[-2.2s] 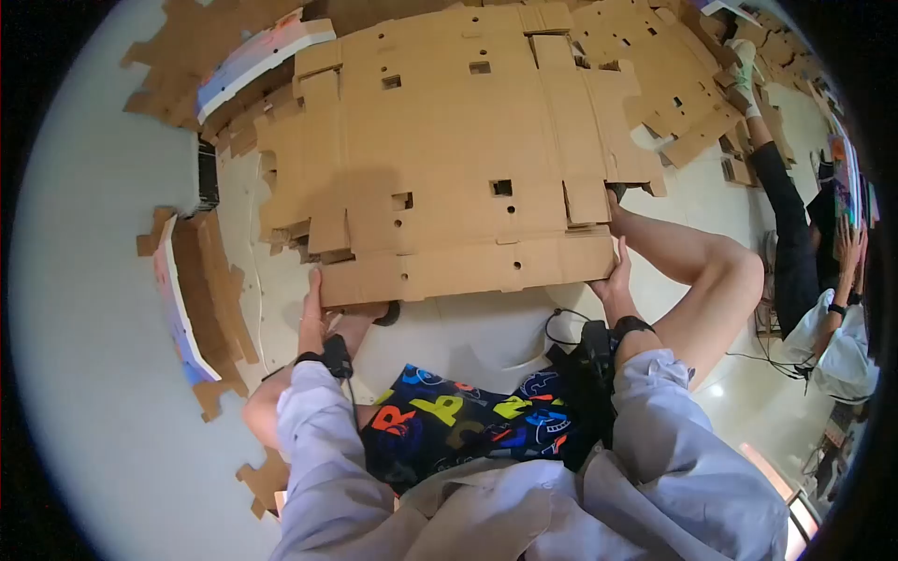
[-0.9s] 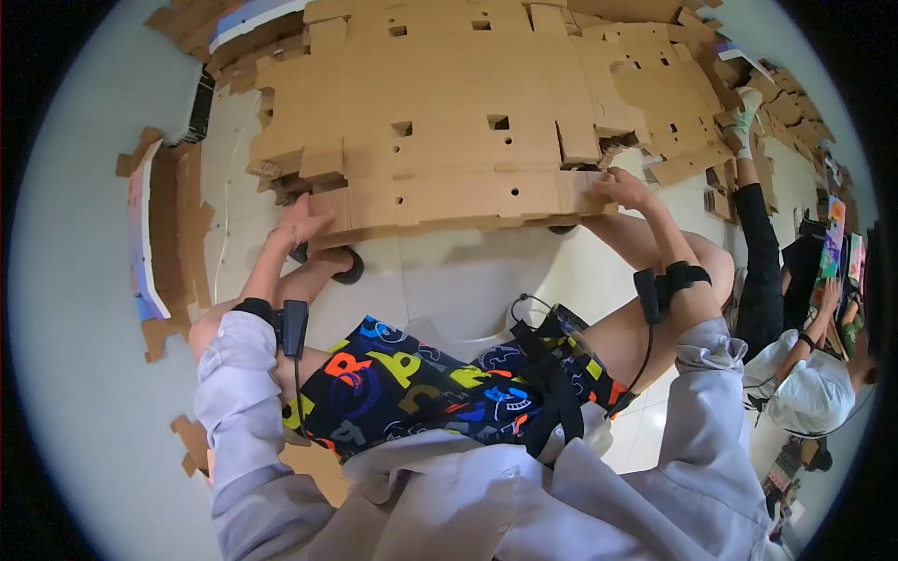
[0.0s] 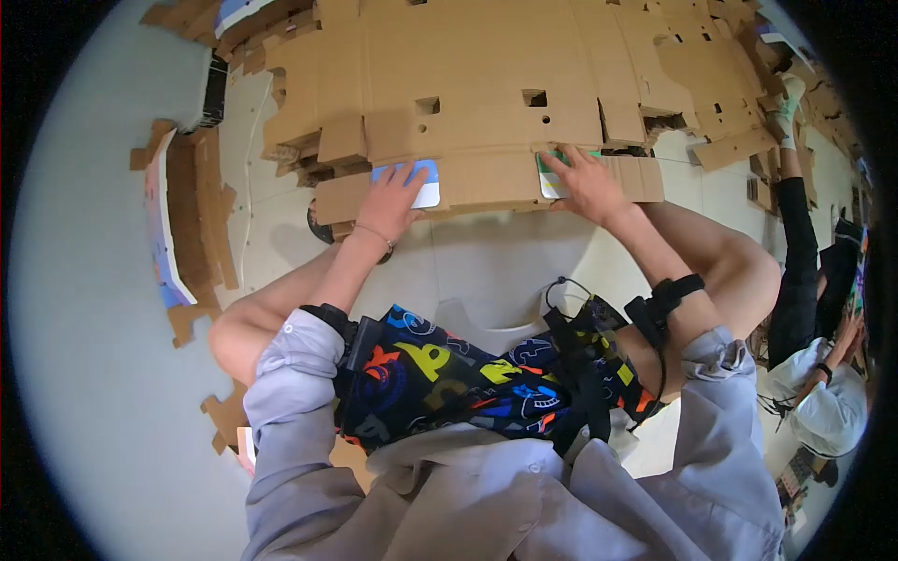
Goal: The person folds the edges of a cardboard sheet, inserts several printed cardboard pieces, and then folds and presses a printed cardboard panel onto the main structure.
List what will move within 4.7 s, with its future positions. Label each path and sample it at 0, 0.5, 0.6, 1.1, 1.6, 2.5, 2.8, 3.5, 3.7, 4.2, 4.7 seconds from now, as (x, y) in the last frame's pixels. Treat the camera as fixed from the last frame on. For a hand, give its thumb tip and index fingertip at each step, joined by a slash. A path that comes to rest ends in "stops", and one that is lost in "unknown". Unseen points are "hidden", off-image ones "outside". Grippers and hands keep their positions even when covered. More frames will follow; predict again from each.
die-cut cardboard box sheet with printed underside: (474, 63) (481, 63) (481, 62) (473, 52) (476, 48) (469, 77) (470, 67) (487, 146) (480, 159) (486, 153) (488, 150)
left hand: (417, 214)/(424, 171) (412, 157)/(413, 151) (418, 134)/(410, 132) (444, 129)/(432, 95) (461, 145)/(441, 111) (452, 106)/(434, 104) (453, 106)/(438, 98) (435, 273)/(457, 236) (446, 300)/(458, 265) (313, 90)/(282, 96) (302, 54)/(298, 71)
right hand: (560, 205)/(548, 153) (555, 150)/(570, 146) (542, 121)/(564, 119) (532, 102)/(545, 73) (512, 132)/(530, 100) (518, 95)/(530, 88) (519, 92)/(527, 94) (556, 235)/(571, 202) (556, 244)/(560, 213) (636, 51)/(649, 55) (597, 27)/(614, 26)

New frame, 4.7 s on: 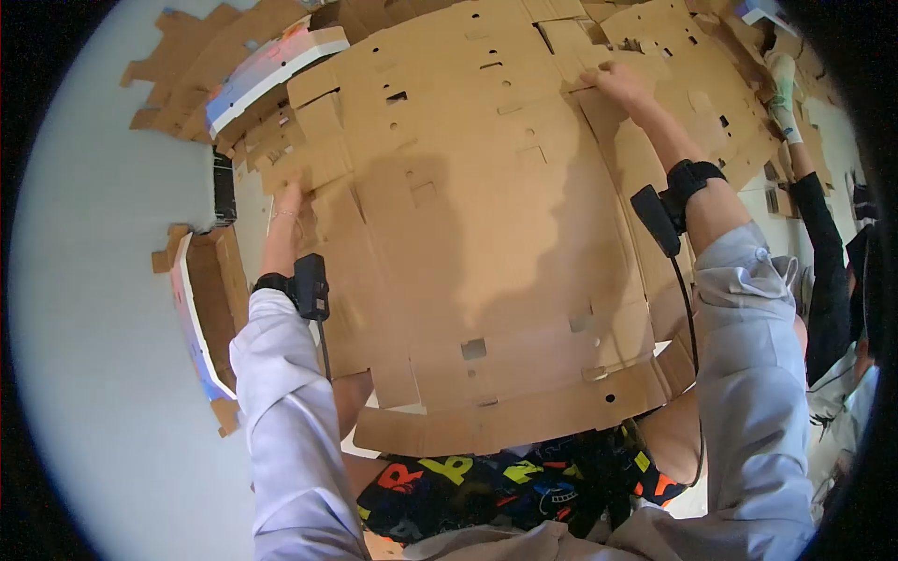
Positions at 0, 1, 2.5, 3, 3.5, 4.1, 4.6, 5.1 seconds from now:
die-cut cardboard box sheet with printed underside: (491, 245) (512, 262) (509, 250) (491, 221) (492, 211) (502, 222) (502, 221) (507, 235)
left hand: (290, 166)/(292, 179) (374, 152)/(365, 118) (455, 246)/(450, 207) (325, 314)/(309, 306) (332, 335)/(331, 331) (394, 295)/(362, 267) (365, 304)/(343, 287) (416, 283)/(370, 260)
right hand: (580, 78)/(597, 67) (529, 88)/(512, 51) (515, 224)/(504, 178) (689, 198)/(710, 205) (676, 186)/(692, 173) (577, 234)/(610, 161) (623, 215)/(639, 183) (578, 222)/(601, 181)

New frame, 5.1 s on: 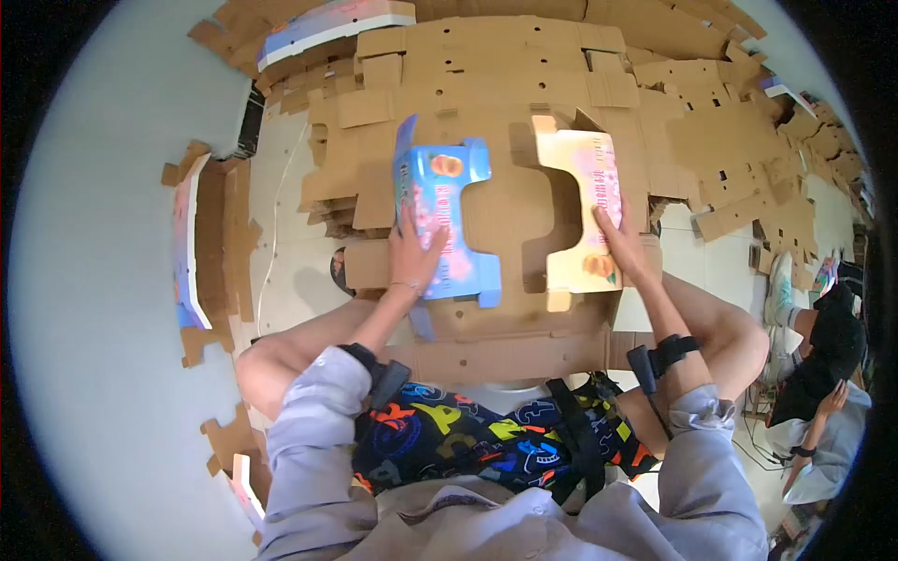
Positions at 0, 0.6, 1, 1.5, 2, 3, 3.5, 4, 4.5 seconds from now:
die-cut cardboard box sheet with printed underside: (508, 231) (507, 240) (511, 221) (501, 219) (505, 175) (731, 211) stops
die-cut cardboard box sheet with printed underside: hidden hidden hidden hidden hidden (562, 148) (493, 144) (487, 151) (503, 139)
left hand: (446, 231)/(405, 204) (464, 232)/(420, 210) (451, 229)/(406, 204) (402, 219)/(383, 206) (354, 218)/(344, 204) (565, 37)/(552, 38) (410, 293)/(400, 249) (383, 232)/(363, 209) (434, 245)/(416, 195)
right hand: (596, 207)/(616, 186) (552, 218)/(586, 195) (596, 216)/(610, 204) (590, 319)/(613, 314) (677, 284)/(673, 313) (798, 195)/(795, 180) (584, 287)/(598, 234) (621, 239)/(644, 226) (594, 243)/(615, 213)

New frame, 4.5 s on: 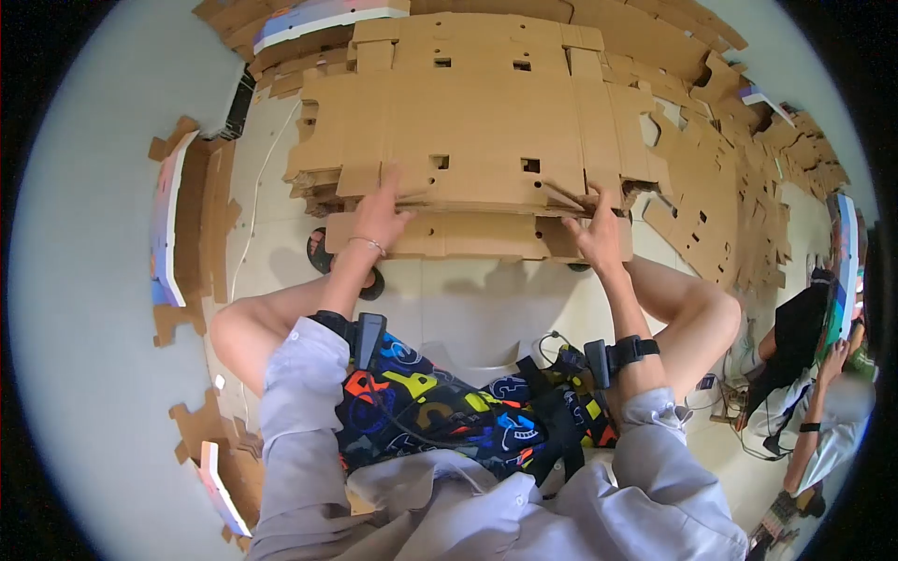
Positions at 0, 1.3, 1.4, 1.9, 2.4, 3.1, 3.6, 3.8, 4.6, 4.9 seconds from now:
die-cut cardboard box sheet with printed underside: (484, 115) (482, 113) (483, 109) (485, 119) (481, 168) (487, 162) (485, 160) (481, 158) (472, 161) (485, 156)
left hand: (413, 214)/(399, 165) (433, 172)/(422, 149) (433, 170)/(420, 147) (414, 197)/(394, 180) (375, 240)/(367, 217) (339, 187)/(322, 181) (391, 202)/(384, 163) stops
right hand: (568, 216)/(588, 188) (541, 170)/(558, 149) (540, 171)/(558, 150) (600, 203)/(614, 191) (582, 264)/(593, 242) (591, 226)/(611, 209) (590, 243)/(609, 216) (590, 248)/(606, 215) (583, 164)/(591, 155) (584, 159)/(605, 155)

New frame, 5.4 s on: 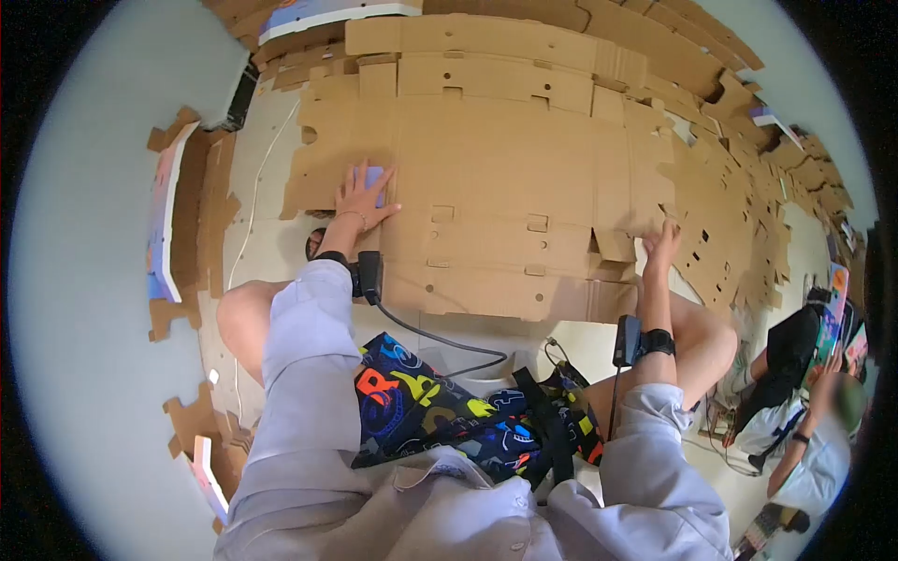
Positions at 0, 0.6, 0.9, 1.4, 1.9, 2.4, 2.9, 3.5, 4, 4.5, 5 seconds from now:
left hand: (396, 210)/(390, 168) (348, 190)/(351, 177) (334, 241)/(321, 242) (416, 282)/(406, 283) (429, 288)/(404, 261) (428, 284)/(403, 257) (430, 285)/(404, 261) (430, 286)/(402, 256) (430, 289)/(401, 260) (419, 279)/(400, 275) (299, 172)/(281, 184)
right hand: (656, 217)/(654, 219) (617, 251)/(624, 252) (557, 264)/(558, 268) (552, 260)/(556, 261) (549, 264)/(554, 263) (543, 266)/(550, 267) (542, 265)/(550, 266) (542, 266)/(550, 266) (571, 181)/(592, 165) (572, 180)/(599, 165) (581, 182)/(604, 167)

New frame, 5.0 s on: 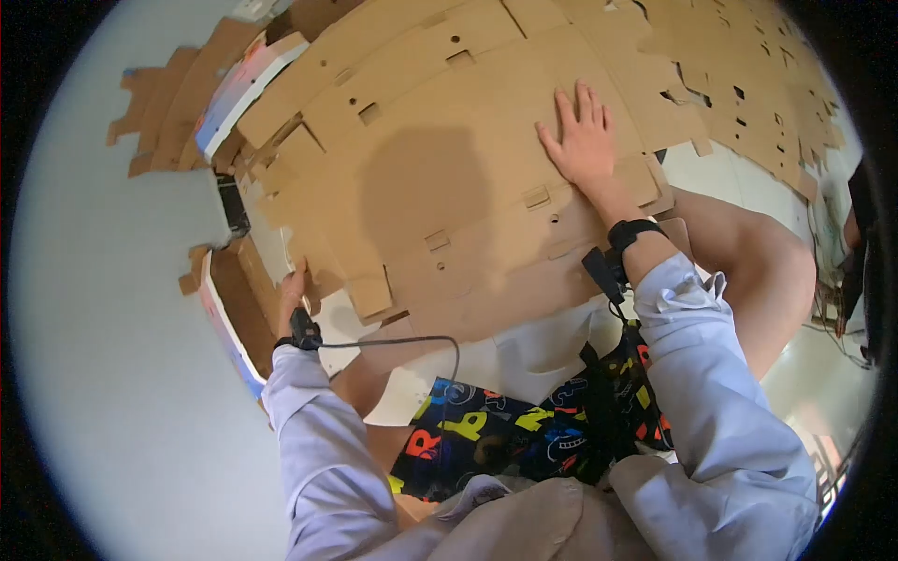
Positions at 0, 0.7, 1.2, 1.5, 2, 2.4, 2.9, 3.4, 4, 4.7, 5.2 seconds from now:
die-cut cardboard box sheet with printed underside: (456, 161) (449, 164) (455, 164) (463, 164) (464, 154) (477, 141) (457, 151) (448, 159) (455, 153) (458, 150) (446, 159)
left hand: (303, 256)/(299, 269) (301, 280)/(295, 285) (319, 209)/(321, 214) (423, 185)/(380, 168) stops
right hand: (545, 125)/(563, 90) (546, 124)/(564, 91) (545, 123)/(562, 90) (542, 123)/(559, 90) (580, 88)/(595, 68) (674, 77)/(687, 91) (635, 71)/(652, 94) (534, 96)/(564, 92) (504, 112)/(536, 71) (503, 116)/(531, 66) (481, 151)/(497, 105)

